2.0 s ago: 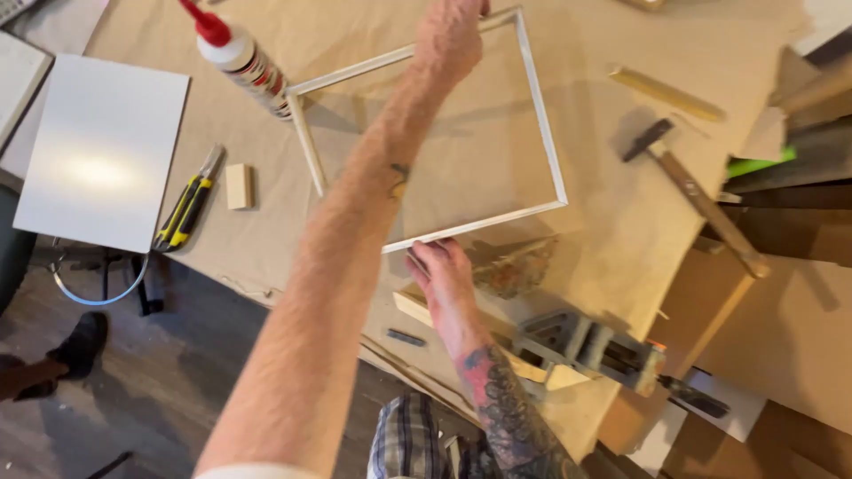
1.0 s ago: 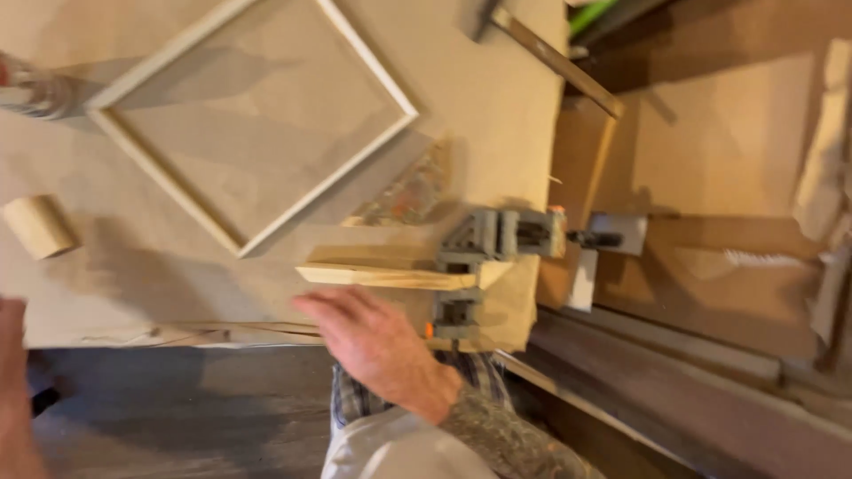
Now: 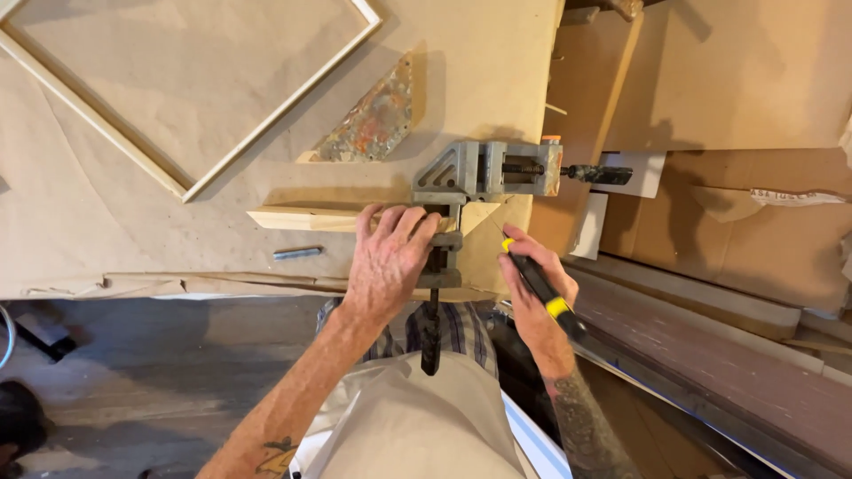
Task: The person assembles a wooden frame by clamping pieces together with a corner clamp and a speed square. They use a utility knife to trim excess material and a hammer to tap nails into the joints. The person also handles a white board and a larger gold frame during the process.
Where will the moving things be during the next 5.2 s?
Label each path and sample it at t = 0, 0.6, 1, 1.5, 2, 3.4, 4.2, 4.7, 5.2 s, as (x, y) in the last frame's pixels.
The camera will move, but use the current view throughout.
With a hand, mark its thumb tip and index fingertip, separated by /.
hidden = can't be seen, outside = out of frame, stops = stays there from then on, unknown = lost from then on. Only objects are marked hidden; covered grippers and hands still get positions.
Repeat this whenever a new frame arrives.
white wooden frame: (184, 37) (184, 37) (184, 37) (184, 37) (184, 37) (220, 13) (365, 102) stops
yellow and black utility knife: (539, 285) (494, 302) (503, 294) (555, 280) (332, 256) (59, 236) stops
mitered pine wood strip: (339, 218) (343, 221) (347, 219) (361, 228) stops
left hand: (423, 244)/(435, 219) (423, 243)/(431, 220) (423, 246)/(431, 221) (448, 291)/(432, 238) (138, 361)/(163, 361) (111, 136)/(90, 97) (230, 161)/(218, 121) (238, 172)/(226, 131) (366, 122)/(364, 86)
right hand: (497, 256)/(506, 248) (477, 269)/(481, 265) (485, 265)/(482, 258) (521, 269)/(534, 257) (320, 258)/(314, 251) outside (487, 119)/(501, 100) (485, 132)/(498, 107) (486, 111)/(495, 95)

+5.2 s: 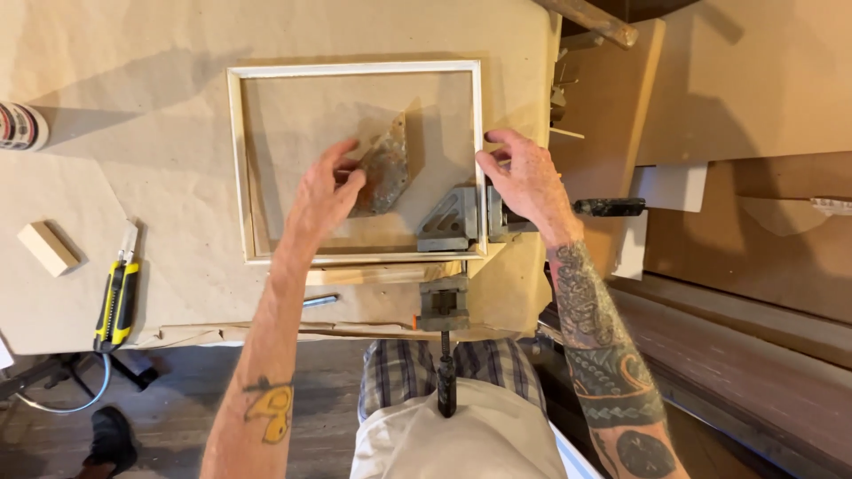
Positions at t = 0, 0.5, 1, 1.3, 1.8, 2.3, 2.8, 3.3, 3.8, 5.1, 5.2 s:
paint-spattered triangular square: (378, 173) (450, 218) (455, 222) (459, 220) (459, 218) (460, 219) (438, 234) (432, 236) (451, 224) stops
mitered pine wood strip: (379, 274) (379, 274) (379, 274) (379, 274) (379, 274) (379, 274) (372, 275) (373, 274) (392, 278) (412, 273) (412, 273)
gray metal corner clamp: (459, 233) (459, 233) (459, 233) (459, 233) (459, 233) (459, 233) (459, 233) (459, 233) (459, 233) (489, 239) (489, 238)
left hand: (363, 178)/(360, 145) (441, 214)/(443, 191) (451, 216)/(448, 195) (456, 216)/(448, 195) (451, 212)/(446, 189) (407, 259)/(394, 217) (348, 286)/(354, 268) (349, 283)/(356, 267) (365, 289)/(382, 282) (357, 262)/(373, 254) (356, 261)/(376, 255)
right hand: (474, 157)/(487, 139) (479, 151)/(486, 131) (487, 151)/(487, 128) (485, 151)/(487, 127) (486, 153)/(490, 125) (486, 169)/(488, 137) (431, 266)/(419, 191) (433, 266)/(411, 193) (528, 278)/(533, 252) (449, 402)/(462, 376) (446, 401)/(459, 377)

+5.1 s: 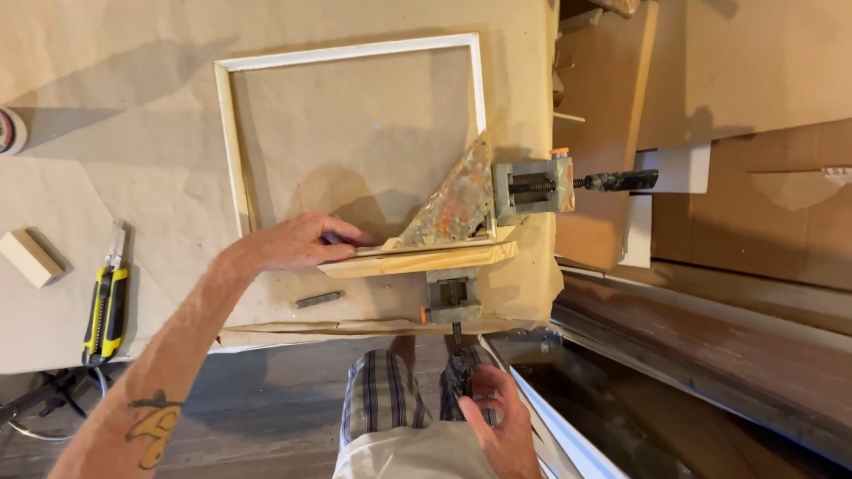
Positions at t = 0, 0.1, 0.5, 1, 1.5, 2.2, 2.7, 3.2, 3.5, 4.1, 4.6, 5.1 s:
gray metal corner clamp: (495, 224) (495, 223) (492, 225) (491, 222) (488, 224) (492, 226) (490, 224) (495, 223) (499, 219) (512, 220) (511, 211) (511, 211)
left hand: (359, 250)/(376, 243) (358, 250)/(378, 244) (355, 249)/(366, 245) (450, 267)/(465, 256) (453, 266)/(463, 258) (455, 267)/(463, 257) (455, 267)/(463, 256) (449, 266)/(461, 254) (448, 264)/(461, 255) (445, 272)/(459, 262) (479, 280)/(484, 249) (489, 273)/(491, 235)
right hand: (465, 396)/(476, 369) (462, 395)/(474, 370) (460, 395)/(471, 371) (452, 393)/(471, 372) (456, 386)/(460, 367) (457, 393)/(457, 383) (461, 379)/(441, 382) (459, 372)/(435, 378) (467, 365)/(433, 376) (434, 362)/(462, 378) (519, 295)/(498, 278) (493, 34)/(480, 8)

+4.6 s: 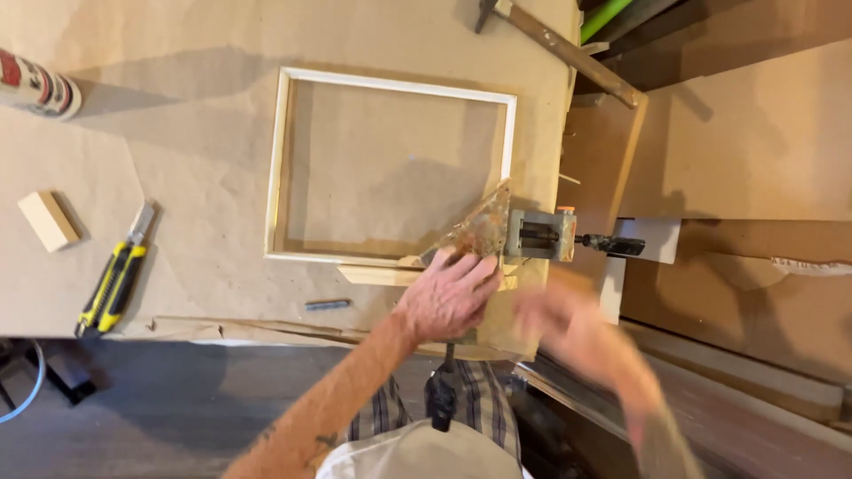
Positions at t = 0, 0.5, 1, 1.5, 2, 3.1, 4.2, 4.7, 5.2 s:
white wooden frame: (391, 172) (405, 163) (416, 164) (424, 161) (418, 160) (427, 167) (438, 155) (418, 169) (407, 177)
mitered pine wood strip: (419, 277) (420, 279) (429, 277) (437, 274) (434, 275) (442, 276) (451, 269) (434, 276) (432, 283)
left hand: (484, 307)/(493, 280) (491, 302)/(498, 269) (497, 298)/(497, 275) (496, 286)/(504, 270) (496, 291)/(504, 268) (499, 285)/(501, 270) (505, 280)/(512, 265) (499, 287)/(506, 270) (497, 291)/(503, 270)
right hand: (522, 323)/(504, 307) (529, 101)/(521, 78) (529, 101)/(522, 85) (526, 110)/(522, 78) (620, 272)/(626, 233) (614, 239)/(617, 251) (621, 255)/(611, 241) (588, 246)/(605, 253) (586, 247)/(600, 233)

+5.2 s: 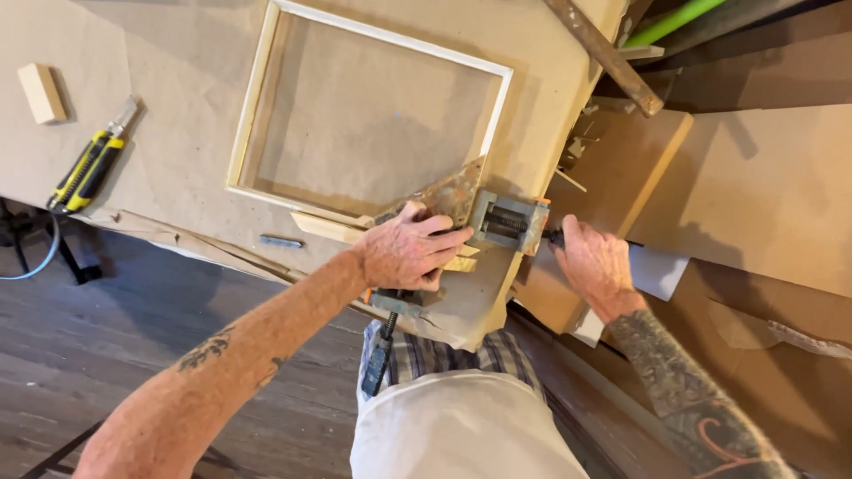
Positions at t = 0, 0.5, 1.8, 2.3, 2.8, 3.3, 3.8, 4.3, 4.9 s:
white wooden frame: (367, 126) (368, 117) (364, 115) (363, 114) (362, 110) (373, 113) (385, 106) (382, 115) (386, 119)
gray metal corner clamp: (482, 234) (477, 228) (464, 240) (467, 235) (470, 233) (475, 227) stops
left hand: (436, 266)/(447, 247) (436, 265)/(446, 249) (426, 265)/(452, 241) (428, 262)/(452, 239) (431, 266)/(454, 235) (358, 203)/(376, 179) (334, 211)/(340, 214) (330, 210)/(341, 215) (335, 214)/(348, 214)
right hand: (554, 251)/(571, 239) (556, 250)/(569, 247) (377, 331)/(351, 357) (376, 369)/(350, 363) (351, 364)/(381, 367) (382, 266)/(445, 256) (379, 259)/(449, 257) (386, 258)/(434, 252) (387, 260)/(432, 253)

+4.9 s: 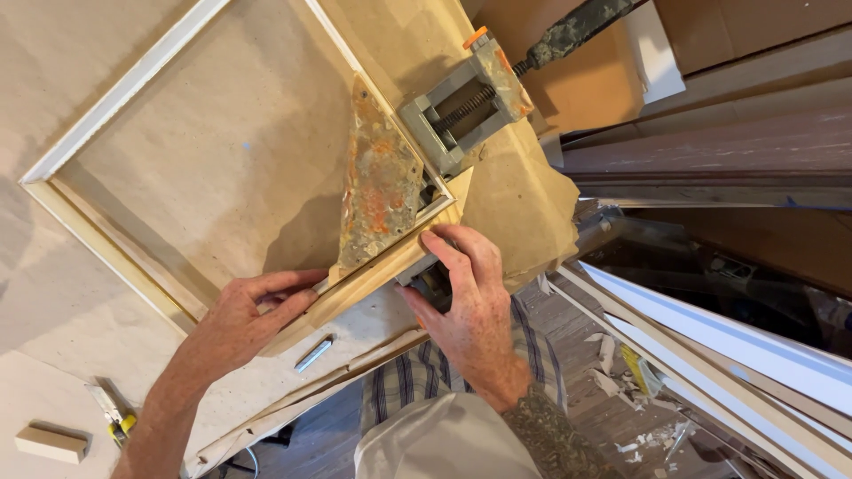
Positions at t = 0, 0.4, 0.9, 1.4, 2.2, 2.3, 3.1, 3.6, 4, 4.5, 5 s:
white wooden frame: (242, 165) (242, 162) (251, 160) (275, 162) (277, 164) (281, 165) (284, 165) (276, 169) (278, 168) (288, 165) (269, 163)
paint-spattered triangular square: (377, 184) (377, 184) (377, 184) (370, 133) (367, 130) (368, 126) (364, 123) (356, 121) (364, 121) (369, 123) (355, 117)
mitered pine wood strip: (365, 282) (363, 281) (393, 260) (387, 266) (371, 280) (373, 281) (363, 296) (361, 297) (355, 301) (365, 300) (349, 300)
gray metal corner clamp: (442, 153) (442, 153) (442, 153) (442, 153) (442, 153) (442, 153) (442, 153) (442, 153) (443, 154) (446, 154) (424, 155)
left hand: (315, 296)/(330, 277) (312, 296)/(326, 278) (365, 272)/(376, 243) (443, 254)/(451, 209) (450, 234)/(454, 200) (439, 234)/(458, 198) (428, 253)/(452, 203) (423, 253)/(452, 206) (423, 243)/(449, 205) (438, 236)/(449, 205) (419, 255)/(449, 201)
right hand: (401, 283)/(428, 234) (403, 283)/(428, 232) (403, 283)/(429, 233) (413, 269)/(434, 231) (402, 281)/(434, 235) (403, 282)/(435, 235) (405, 289)/(438, 236) (416, 293)/(443, 253) (425, 271)/(398, 266) (434, 258)/(405, 266) (499, 380)/(501, 342)

